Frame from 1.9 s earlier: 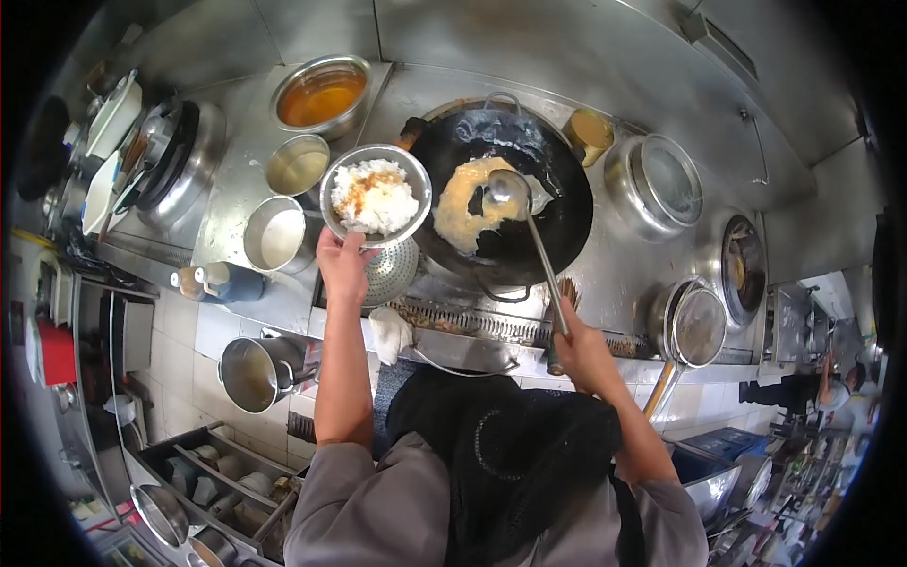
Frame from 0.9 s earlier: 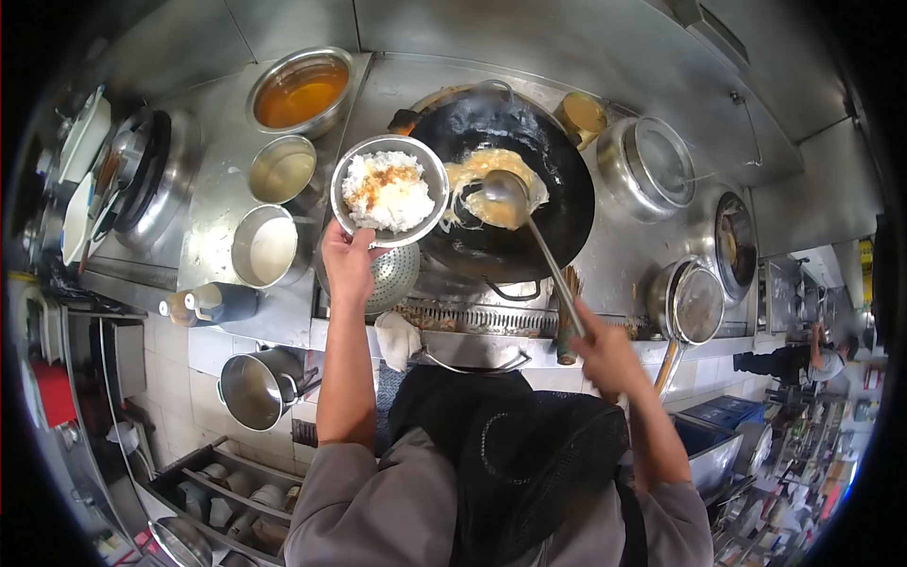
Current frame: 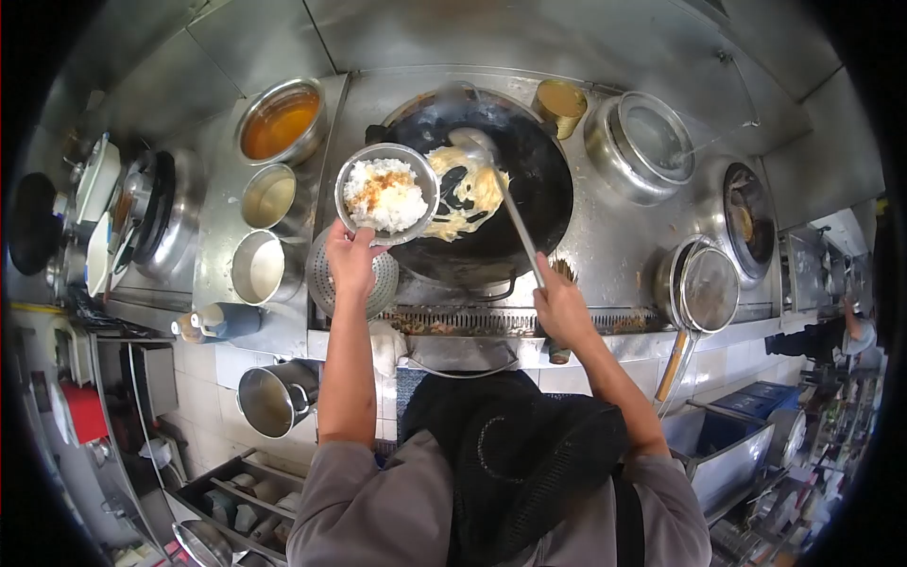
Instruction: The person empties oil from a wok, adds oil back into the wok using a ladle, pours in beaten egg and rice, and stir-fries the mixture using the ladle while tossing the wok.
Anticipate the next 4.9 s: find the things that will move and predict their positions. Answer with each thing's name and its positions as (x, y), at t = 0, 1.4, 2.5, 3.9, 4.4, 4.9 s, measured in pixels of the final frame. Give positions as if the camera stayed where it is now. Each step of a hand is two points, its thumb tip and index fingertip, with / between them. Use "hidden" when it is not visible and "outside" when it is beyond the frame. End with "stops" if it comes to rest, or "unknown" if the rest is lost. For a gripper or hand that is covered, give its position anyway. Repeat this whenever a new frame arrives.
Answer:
long metal ladle with wooden handle: (517, 224) (530, 246) (551, 274) (499, 195) (552, 263) (550, 297)
black wok: (475, 189) (475, 189) (475, 189) (464, 186) (469, 193) (481, 243)
small steel bowl: (387, 194) (315, 479) hidden hidden hidden hidden
white cloth: (388, 347) (388, 347) (388, 347) (458, 287) (472, 303) (487, 380)
cooked rice: (385, 194) (466, 255) (477, 284) (424, 208) (450, 234) (490, 197)
left hand: (372, 229)/(366, 213) (334, 505)/(318, 502) (401, 510)/(401, 509) (471, 277)/(469, 273) (478, 293)/(476, 289) (498, 364)/(497, 356)
right hand: (541, 290)/(542, 251) (582, 316)/(579, 274) (605, 316)/(595, 286) (530, 269)/(533, 241) (603, 338)/(606, 307) (605, 344)/(596, 317)

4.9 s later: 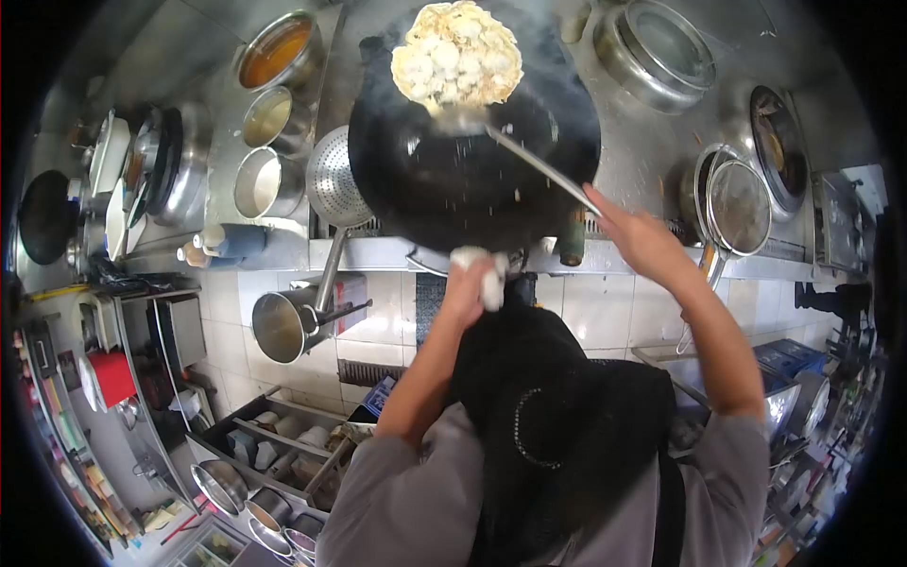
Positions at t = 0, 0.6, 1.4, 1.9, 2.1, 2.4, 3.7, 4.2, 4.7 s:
long metal ladle with wooden handle: (541, 166) (548, 179) (506, 119) (498, 164) (499, 122) (481, 111) (481, 144) (479, 164) (501, 101)
black wok: (475, 130) (476, 116) (453, 77) (444, 80) stops
white cloth: (482, 274) (479, 235) (452, 176) (448, 176) (449, 176) (443, 175) stops
cooked rice: (456, 57) (452, 71) (434, 90) (412, 84) stops
left hand: (491, 252)/(492, 245) (486, 215)/(488, 207) (467, 166)/(468, 163) (464, 166)/(466, 163) (465, 166)/(466, 162) (460, 168)/(461, 165) stops
right hand: (610, 223)/(599, 192) (632, 225)/(611, 191) (555, 182)/(550, 146) (549, 225)/(545, 190) (538, 203)/(537, 167) (518, 177)/(518, 147) (533, 201)/(533, 173) (529, 222)/(525, 192) (539, 173)/(539, 144)

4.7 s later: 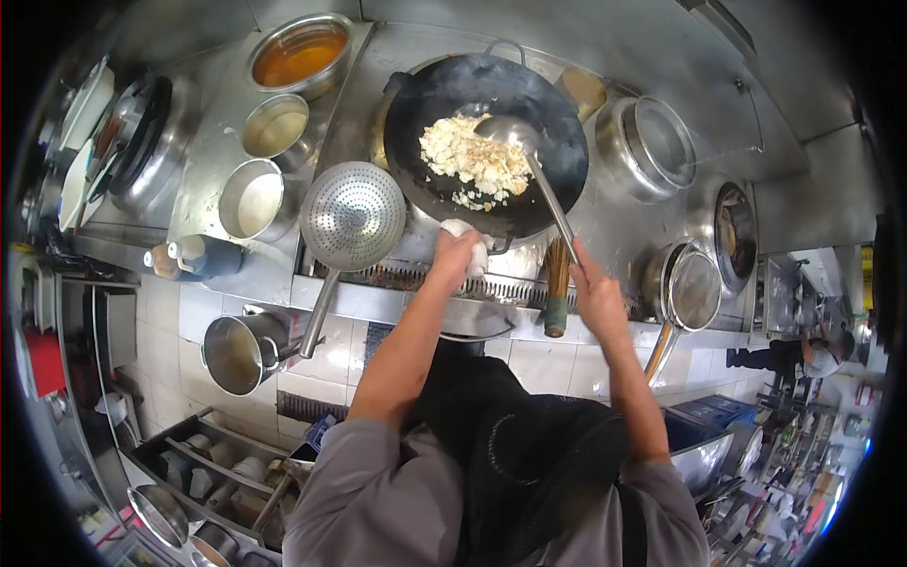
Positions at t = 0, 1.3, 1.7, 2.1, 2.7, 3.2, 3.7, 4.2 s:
long metal ladle with wooden handle: (548, 193) (594, 245) (576, 281) (576, 287) (559, 224) (564, 219) (540, 209) (545, 243)
black wok: (486, 146) (495, 155) (517, 179) (523, 208) (511, 188) (503, 186) (499, 151) (491, 149)
white cloth: (468, 242) (478, 253) (500, 283) (497, 307) (489, 301) (479, 320) (476, 246) (471, 244)
cooked rice: (473, 157) (485, 177) (513, 211) (520, 207) (509, 159) (508, 136) (476, 171) (471, 161)
left hand: (476, 236)/(477, 231) (487, 237)/(488, 237) (506, 274)/(508, 271) (509, 295)/(511, 289) (493, 291)/(492, 283) (492, 296)/(488, 283) (487, 239)/(486, 234) (483, 234)/(481, 232)
right hand: (569, 267)/(572, 240) (613, 314)/(617, 289) (633, 330)/(621, 304) (641, 327)/(625, 305) (602, 280)/(594, 255) (605, 280)/(600, 251) (565, 273)/(566, 240) (580, 306)/(580, 276)

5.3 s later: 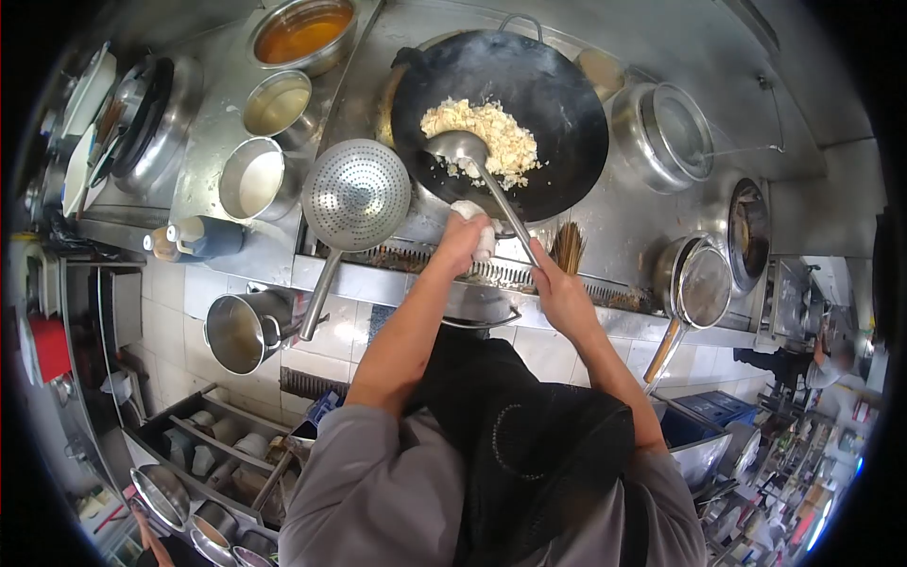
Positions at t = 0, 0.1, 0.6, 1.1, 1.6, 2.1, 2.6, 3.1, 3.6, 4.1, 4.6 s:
long metal ladle with wooden handle: (509, 210) (518, 190) (517, 183) (545, 195) (567, 208) (590, 194) (589, 217) (567, 245) (571, 255) (583, 227) (636, 119)
black wok: (500, 125) (501, 125) (500, 123) (506, 125) (509, 127) (512, 129) (510, 143) (513, 186) (514, 197) (512, 166) (501, 121)
white cloth: (478, 225) (477, 226) (477, 225) (477, 226) (476, 226) (481, 229) (488, 241) (490, 313) (485, 343) (484, 300) (478, 229)
cooked rice: (483, 136) (482, 138) (480, 139) (485, 142) (489, 146) (498, 154) (491, 173) (520, 150) (520, 139) (515, 117) (485, 121)
left hand: (488, 220)/(487, 213) (488, 221)/(486, 214) (490, 218)/(490, 213) (489, 220)/(489, 215) (490, 214)/(488, 213) (493, 217)/(491, 216) (495, 225)/(499, 227) (500, 305)/(496, 291) (503, 316)/(501, 303) (494, 284)/(493, 268) (493, 219)/(494, 213)
right hand: (543, 270)/(542, 241) (550, 266)/(551, 236) (547, 246)/(549, 215) (565, 254)/(567, 226) (589, 284)/(592, 258) (602, 258)/(604, 236) (614, 310)/(616, 286) (605, 310)/(600, 283) (621, 303)/(613, 273) (613, 276)/(598, 256) (697, 62)/(673, 86)

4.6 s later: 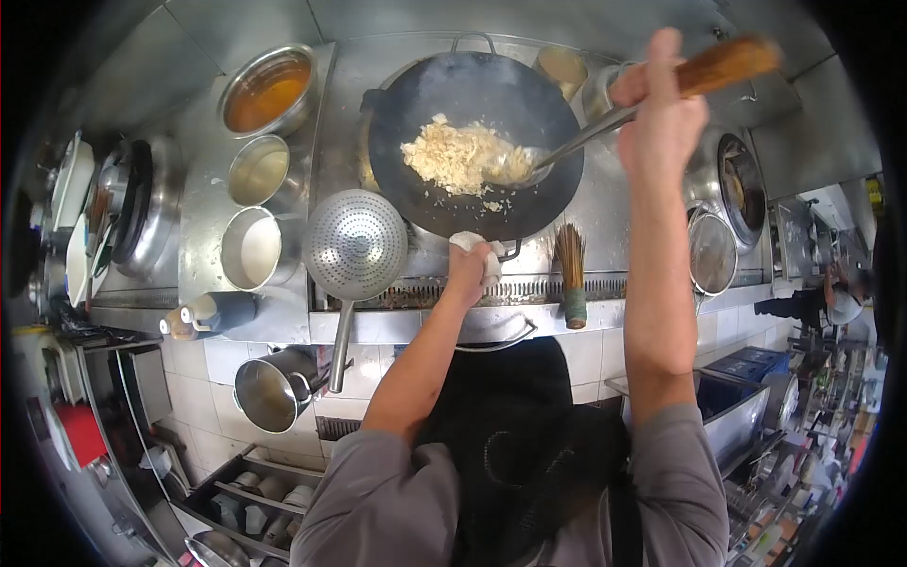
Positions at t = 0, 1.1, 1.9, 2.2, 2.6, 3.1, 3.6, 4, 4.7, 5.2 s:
long metal ladle with wooden handle: (602, 126) (533, 160) (564, 78) (515, 78) (567, 157) (706, 222) (536, 161) (607, 150) (576, 114) (606, 226)
black wok: (476, 146) (474, 141) (474, 139) (475, 142) (488, 165) (500, 192) (478, 148) (473, 143) (472, 141) (500, 188)
white cloth: (478, 255) (477, 256) (474, 254) (473, 253) (488, 284) (516, 335) (485, 258) (476, 257) (470, 254) (507, 323)
cooked rice: (461, 156) (462, 125) (452, 135) (459, 160) (518, 212) (545, 161) (469, 171) (468, 133) (462, 155) (523, 216)
left hand: (489, 243)/(490, 237) (486, 248)/(480, 239) (485, 247)/(483, 238) (482, 243)/(478, 236) (496, 283)/(494, 275) (523, 310)/(515, 292) (493, 246)/(491, 239) (485, 246)/(481, 237) (479, 243)/(471, 233) (515, 309)/(510, 298)
right hand: (649, 53)/(631, 82) (575, 146)/(573, 169) (574, 8)/(578, 40) (484, 23)/(505, 60) (546, 94)/(576, 139) (732, 185)/(715, 208) (542, 148)/(551, 169) (636, 103)/(634, 132) (597, 70)/(593, 97) (637, 211)/(630, 236)

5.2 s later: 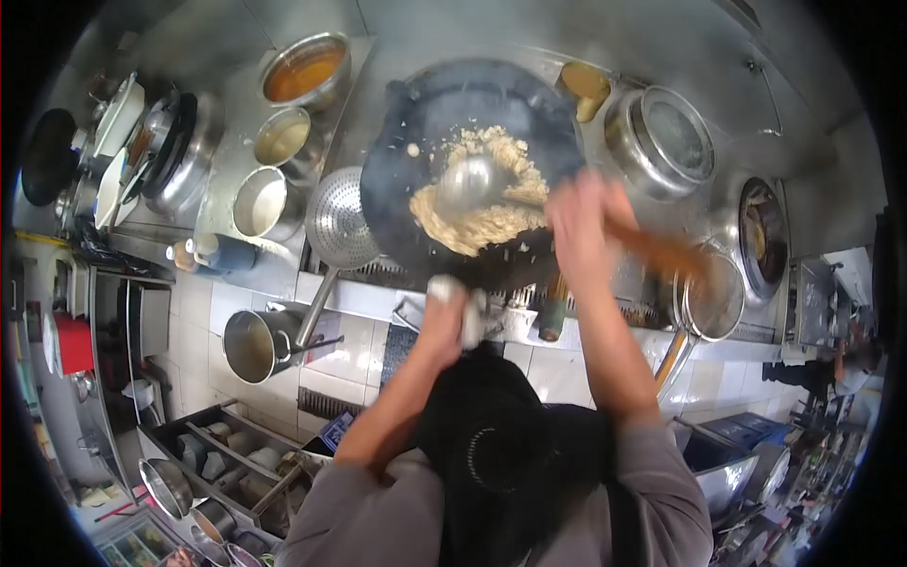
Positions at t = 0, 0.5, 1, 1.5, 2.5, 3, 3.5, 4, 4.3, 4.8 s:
long metal ladle with wooden handle: (553, 213) (585, 107) (525, 170) (546, 111) (411, 123) (518, 133) (527, 77) (485, 95) (500, 134) (559, 222)
black wok: (473, 176) (476, 148) (472, 142) (468, 136) (466, 142) (469, 139) (466, 136) (471, 141) (472, 149) (488, 189)
white cloth: (459, 308) (464, 262) (456, 246) (449, 243) (452, 244) (451, 244) (449, 242) (448, 242) (452, 257) (480, 313)
cooked rice: (479, 198) (472, 176) (448, 135) (446, 115) (428, 123) (455, 112) (444, 108) (451, 137) (455, 162) (487, 184)
left hand: (468, 294)/(468, 285) (475, 257)/(472, 249) (465, 239)/(466, 232) (461, 237)/(461, 226) (460, 235)/(456, 228) (461, 237)/(458, 227) (457, 234)/(457, 226) (463, 237)/(461, 224) (463, 229)/(463, 223) (484, 304)/(486, 300)
right hand: (588, 200)/(581, 227) (623, 39)/(624, 83) (520, 137)/(528, 164) (583, 61)/(582, 88) (388, 133)/(416, 140) (540, 102)/(549, 128) (552, 34)/(553, 61) (474, 36)/(490, 64) (484, 71)/(499, 100) (555, 192)/(566, 226)

